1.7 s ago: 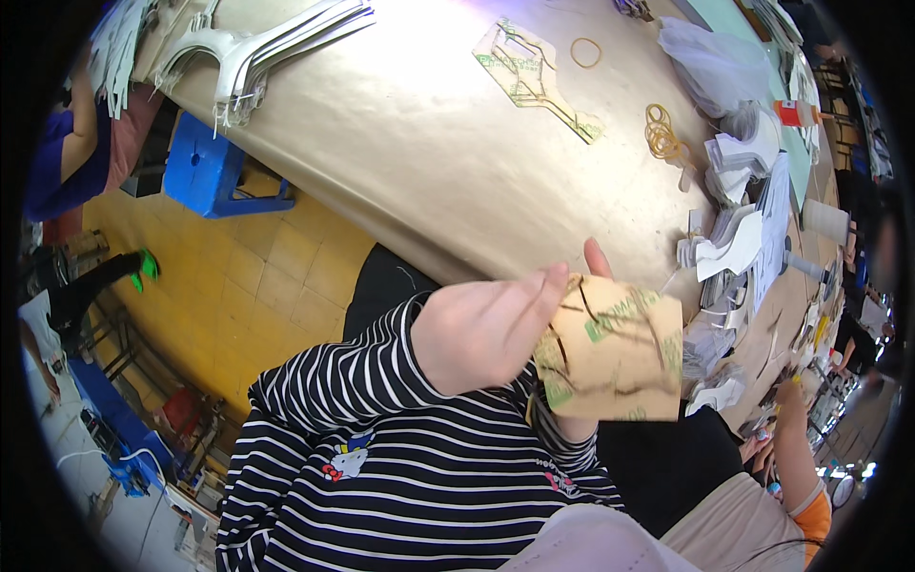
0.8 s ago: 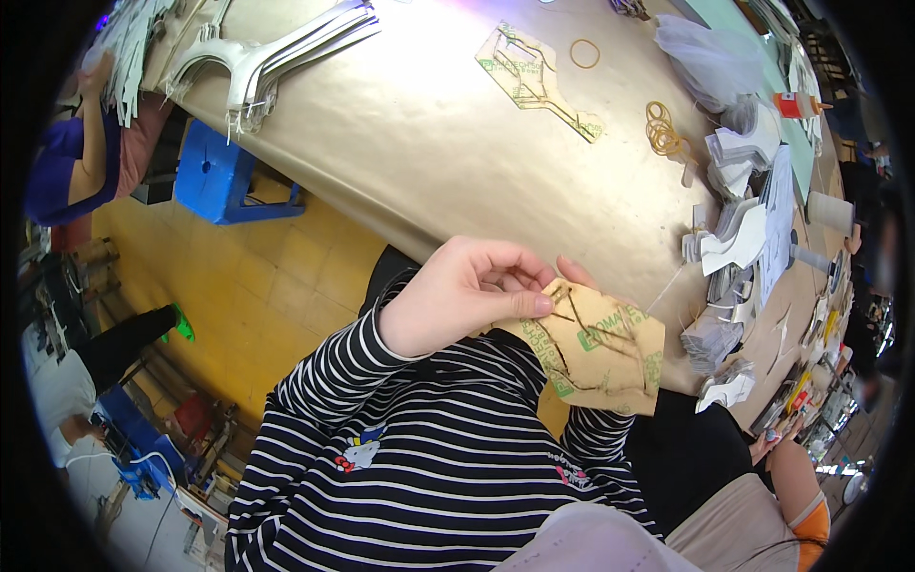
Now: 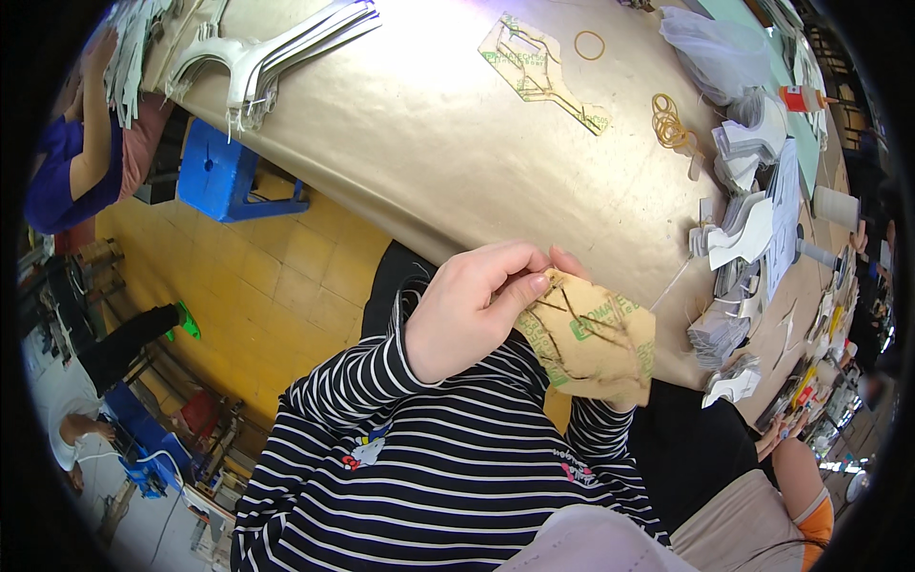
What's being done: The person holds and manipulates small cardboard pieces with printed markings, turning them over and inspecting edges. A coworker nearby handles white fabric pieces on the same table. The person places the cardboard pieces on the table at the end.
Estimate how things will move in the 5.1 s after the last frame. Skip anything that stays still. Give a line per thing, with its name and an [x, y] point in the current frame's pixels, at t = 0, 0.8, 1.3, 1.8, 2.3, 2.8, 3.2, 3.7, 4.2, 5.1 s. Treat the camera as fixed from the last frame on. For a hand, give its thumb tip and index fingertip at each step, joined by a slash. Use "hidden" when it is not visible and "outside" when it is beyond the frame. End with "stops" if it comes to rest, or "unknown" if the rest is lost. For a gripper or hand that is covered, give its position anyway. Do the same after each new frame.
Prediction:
tan slotted cardboard template with green-printed back: [588, 335] [581, 336] [581, 337] [588, 335] [591, 337] [595, 346] [601, 345] [585, 355] [598, 345] [564, 283]
left hand: [543, 283]/[539, 283] [541, 280]/[538, 283] [538, 276]/[538, 277] [545, 280]/[541, 289] [545, 283]/[545, 295] [550, 288]/[554, 303] [550, 286]/[554, 295] [546, 291]/[540, 296] [551, 289]/[548, 291] [521, 245]/[523, 257]
right hand: [595, 288]/[543, 261] [577, 297]/[542, 259] [617, 306]/[559, 258] [599, 293]/[540, 254] [619, 293]/[547, 259] [623, 304]/[555, 265] [624, 325]/[561, 262] [585, 320]/[558, 274] [615, 312]/[552, 262] [562, 282]/[570, 224]

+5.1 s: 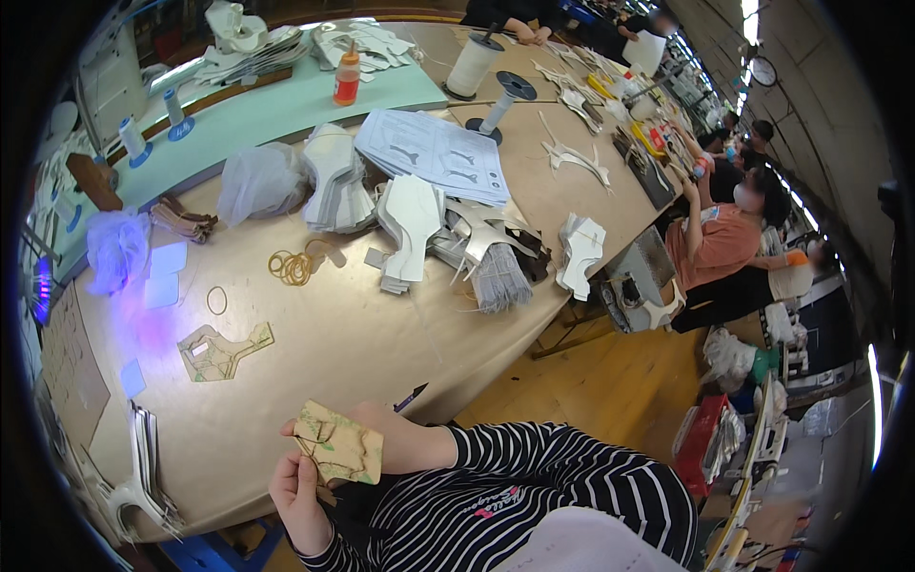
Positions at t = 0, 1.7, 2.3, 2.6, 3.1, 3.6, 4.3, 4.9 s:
tan slotted cardboard template with green-printed back: [336, 445] [401, 426] [388, 419] [402, 439] [393, 434] [398, 426] [389, 427] [386, 431]
left hand: [300, 456]/[313, 456] [349, 449]/[354, 442] [331, 454]/[337, 445] [335, 457]/[341, 452] [329, 454]/[334, 447] [335, 453]/[339, 446] stops
right hand: [318, 456]/[288, 428] [386, 399]/[332, 406] [364, 384]/[330, 396] [366, 425]/[336, 410] [376, 398]/[333, 408] [388, 384]/[338, 399] [378, 388]/[323, 401] [377, 377]/[320, 418]

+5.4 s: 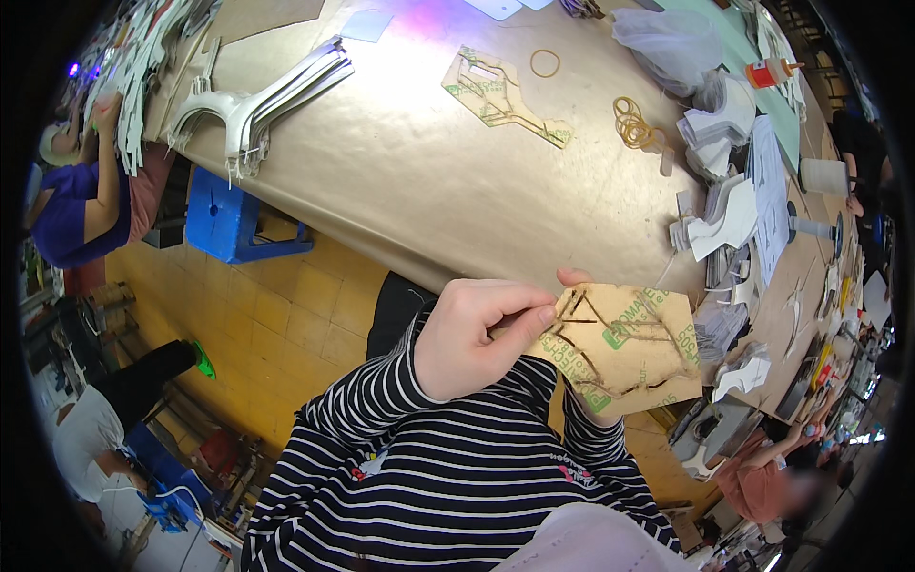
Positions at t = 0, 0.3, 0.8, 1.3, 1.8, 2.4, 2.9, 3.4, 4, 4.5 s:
tan slotted cardboard template with green-printed back: [618, 345] [616, 344] [622, 345] [621, 340] [617, 344] [623, 352] [616, 346] [620, 351] [609, 268] [567, 229]
left hand: [545, 312]/[549, 303] [544, 310]/[550, 303] [548, 309]/[555, 309] [545, 309]/[555, 309] [544, 312]/[549, 305] [551, 318]/[555, 312] [544, 316]/[549, 308] [547, 318]/[552, 313] [532, 268]/[531, 256] [507, 243]/[504, 231]
right hand: [659, 339]/[592, 268] [659, 305]/[571, 262] [636, 289]/[564, 269] [654, 301]/[582, 259] [652, 323]/[581, 269] [651, 297]/[573, 278] [658, 365]/[596, 279] [647, 320]/[578, 284] [558, 312]/[543, 276] [597, 287]/[619, 226]

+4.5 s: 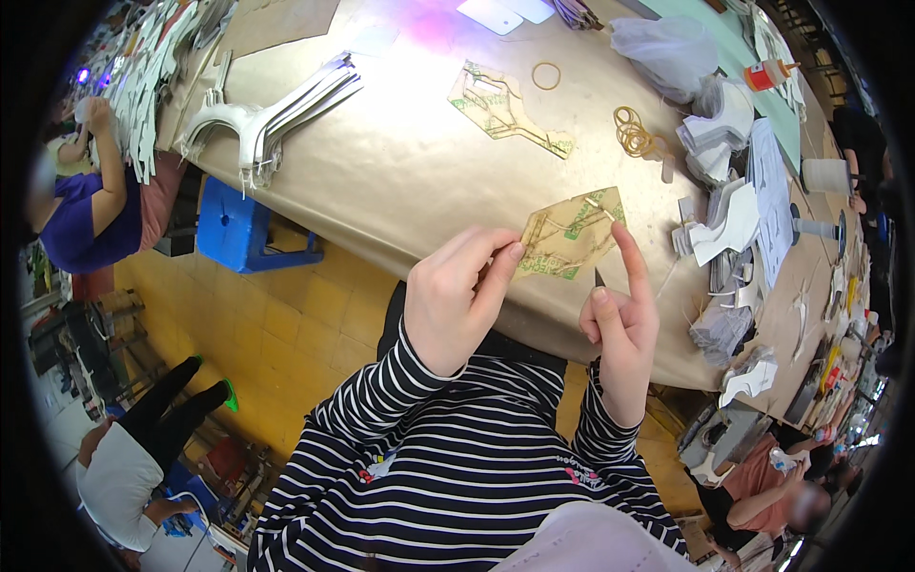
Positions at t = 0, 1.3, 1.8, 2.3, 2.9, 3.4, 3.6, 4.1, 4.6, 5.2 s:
tan slotted cardboard template with green-printed back: [569, 236] [514, 216] [590, 325] [607, 341] [600, 336] [552, 349] [539, 349] [579, 325] [535, 352] [530, 358]
small dark pointed blade tool: [599, 282] [550, 274] hidden hidden hidden hidden hidden hidden hidden hidden
left hand: [512, 250]/[508, 239] [519, 266]/[519, 252] [529, 301]/[546, 277] [539, 312]/[564, 294] [523, 312]/[549, 292] [521, 318]/[541, 290] [514, 316]/[536, 288] [547, 306]/[553, 296] [544, 293]/[550, 310] [541, 296]/[554, 310]
right hand: [599, 292]/[620, 233] [556, 288]/[600, 223] [576, 294]/[559, 250] [588, 291]/[546, 257] [578, 303]/[547, 272] [582, 302]/[556, 274] [580, 313]/[557, 285] [577, 303]/[552, 269] [567, 317]/[543, 286] [566, 311]/[548, 277]

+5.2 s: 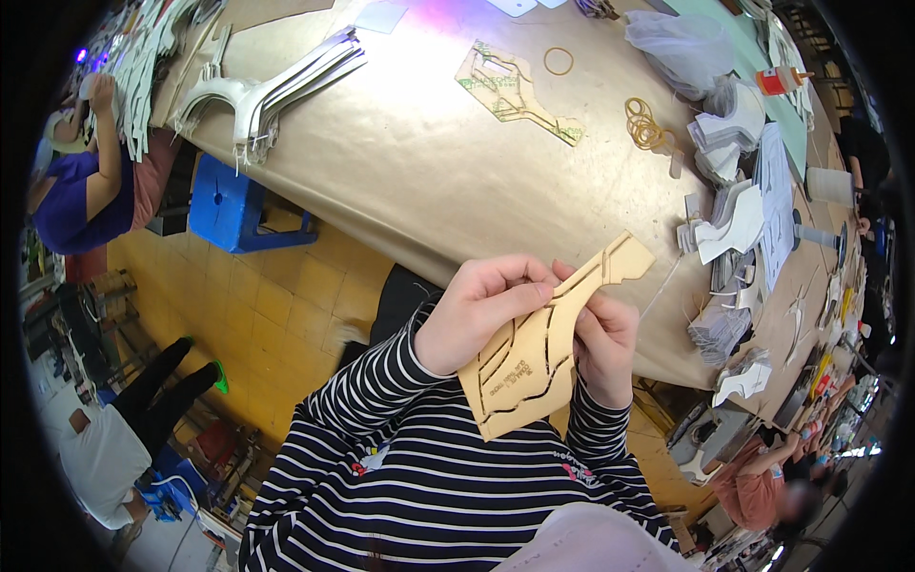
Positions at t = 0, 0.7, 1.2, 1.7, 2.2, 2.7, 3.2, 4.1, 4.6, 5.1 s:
tan slotted cardboard template with green-printed back: [532, 350] [533, 355] [530, 366] [545, 371] [547, 357] [479, 316] [502, 355] [542, 373] [549, 375] [554, 370]
left hand: [548, 287]/[560, 302] [552, 280]/[557, 299] [542, 290]/[553, 306] [553, 297]/[563, 313] [553, 290]/[555, 305] [492, 267]/[514, 281] [502, 291]/[515, 303] [516, 297]/[528, 310] stops
right hand: [571, 303]/[553, 267] [561, 301]/[556, 263] [562, 305]/[544, 268] [574, 295]/[556, 263] [568, 291]/[556, 255] [561, 297]/[562, 285] [520, 303]/[527, 295] [511, 329]/[527, 308] [512, 332]/[521, 318] [515, 326]/[523, 305]

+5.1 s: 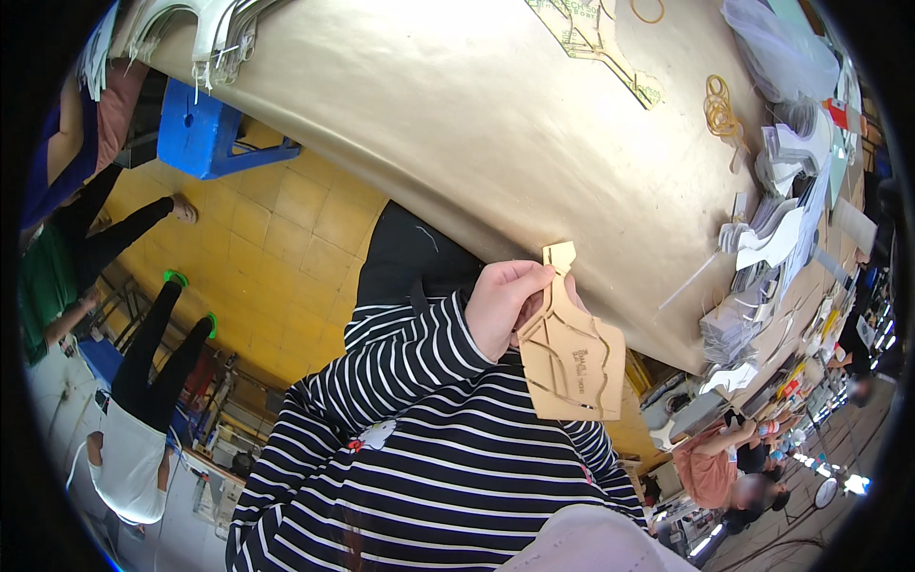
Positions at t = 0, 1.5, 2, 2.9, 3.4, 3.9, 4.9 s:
tan slotted cardboard template with green-printed back: [570, 350] [573, 337] [569, 338] [571, 344] [565, 335] [565, 340] [576, 307]
left hand: [544, 262]/[552, 290] [542, 258]/[531, 279] [543, 258]/[526, 282] [541, 262]/[522, 283] [535, 255]/[515, 274] [542, 261]/[521, 282] [545, 254]/[525, 275]

